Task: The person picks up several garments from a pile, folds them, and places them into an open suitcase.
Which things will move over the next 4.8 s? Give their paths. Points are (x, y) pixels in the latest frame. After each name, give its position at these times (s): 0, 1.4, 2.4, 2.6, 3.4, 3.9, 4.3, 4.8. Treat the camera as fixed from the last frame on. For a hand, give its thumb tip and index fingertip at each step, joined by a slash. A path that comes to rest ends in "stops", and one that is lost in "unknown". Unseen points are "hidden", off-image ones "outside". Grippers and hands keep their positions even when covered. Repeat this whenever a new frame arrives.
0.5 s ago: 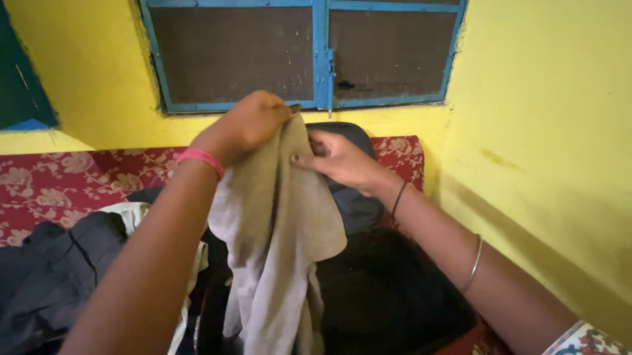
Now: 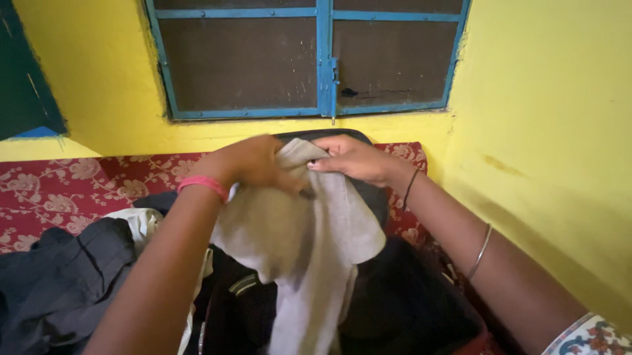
light grey garment: (301, 237) (280, 233) (286, 238) (298, 235) (349, 195) (333, 273) (307, 248) (319, 256)
left hand: (299, 193)/(286, 174) (265, 124)/(270, 123) (290, 117)/(278, 110) (291, 93)/(272, 75) (316, 240)/(294, 216) (299, 199)/(310, 211) (267, 175)/(276, 185) (277, 177)/(290, 181)
right hand: (311, 167)/(297, 162) (333, 195)/(327, 204) (300, 204)/(303, 142) (299, 147)/(298, 146) (337, 90)/(334, 91) (356, 165)/(374, 170) (354, 183)/(327, 194) (332, 195)/(334, 171)

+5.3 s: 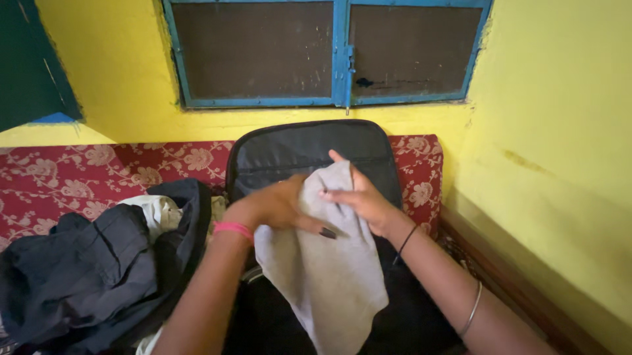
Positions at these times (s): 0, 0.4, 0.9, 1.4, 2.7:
light grey garment: (326, 261) (308, 269) (312, 269) (302, 252) (327, 313)
left hand: (319, 233)/(314, 180) (300, 226)/(272, 222) (314, 228)/(306, 207) (338, 261)/(318, 229) (303, 326)/(309, 307)
right hand: (324, 200)/(331, 155) (337, 193)/(361, 174) (347, 182)/(313, 211) (337, 221)/(334, 226) (329, 297)/(317, 283)

